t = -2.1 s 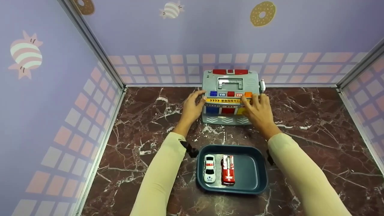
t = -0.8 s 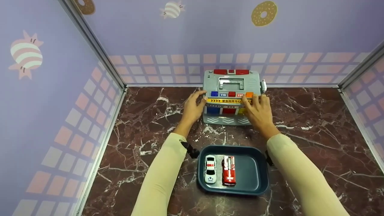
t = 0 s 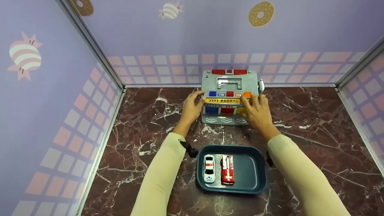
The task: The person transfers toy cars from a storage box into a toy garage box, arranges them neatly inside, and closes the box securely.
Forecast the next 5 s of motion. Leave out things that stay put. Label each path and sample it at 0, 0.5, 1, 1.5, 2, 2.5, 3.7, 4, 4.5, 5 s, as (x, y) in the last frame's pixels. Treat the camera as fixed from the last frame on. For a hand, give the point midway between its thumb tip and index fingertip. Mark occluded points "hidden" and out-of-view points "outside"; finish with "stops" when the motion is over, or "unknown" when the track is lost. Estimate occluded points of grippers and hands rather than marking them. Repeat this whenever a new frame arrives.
right hand: (239, 101) (239, 104) (240, 107) (241, 107) (237, 104) (230, 103) (225, 103) (227, 104) (229, 103) (230, 104)

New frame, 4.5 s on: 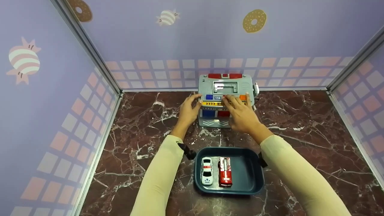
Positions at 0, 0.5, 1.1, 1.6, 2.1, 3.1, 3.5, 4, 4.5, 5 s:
right hand: (225, 106) (226, 107) (227, 108) (227, 107) (228, 106) (229, 107) (230, 109) (230, 113) (228, 120) (227, 125)

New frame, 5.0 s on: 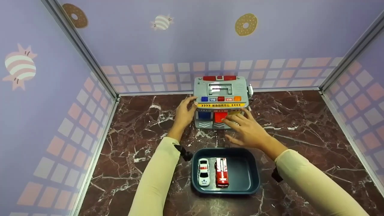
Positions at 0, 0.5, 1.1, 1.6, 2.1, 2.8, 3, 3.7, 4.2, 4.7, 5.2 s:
red toy fire truck: (221, 172) (221, 172) (221, 172) (221, 172) (221, 172) (222, 173) (222, 173) (221, 171) (221, 170) (222, 167) (225, 161)
right hand: (222, 126) (220, 132) (218, 147) (217, 158) (217, 167) (217, 171) (218, 171) (216, 172) (216, 171) (217, 169) (220, 163)

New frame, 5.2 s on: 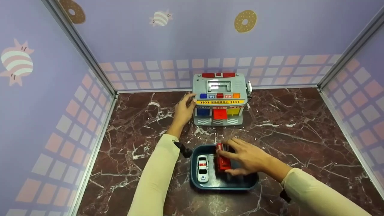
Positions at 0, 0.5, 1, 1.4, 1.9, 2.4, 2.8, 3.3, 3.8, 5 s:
red toy fire truck: (224, 158) (227, 150) (231, 140) (233, 136) (235, 131) (233, 129) (231, 130) (227, 131) (223, 131) (221, 129)
right hand: (219, 159) (223, 152) (228, 143) (229, 138) (232, 133) (230, 130) (227, 130) (223, 131) (219, 130) (217, 130)

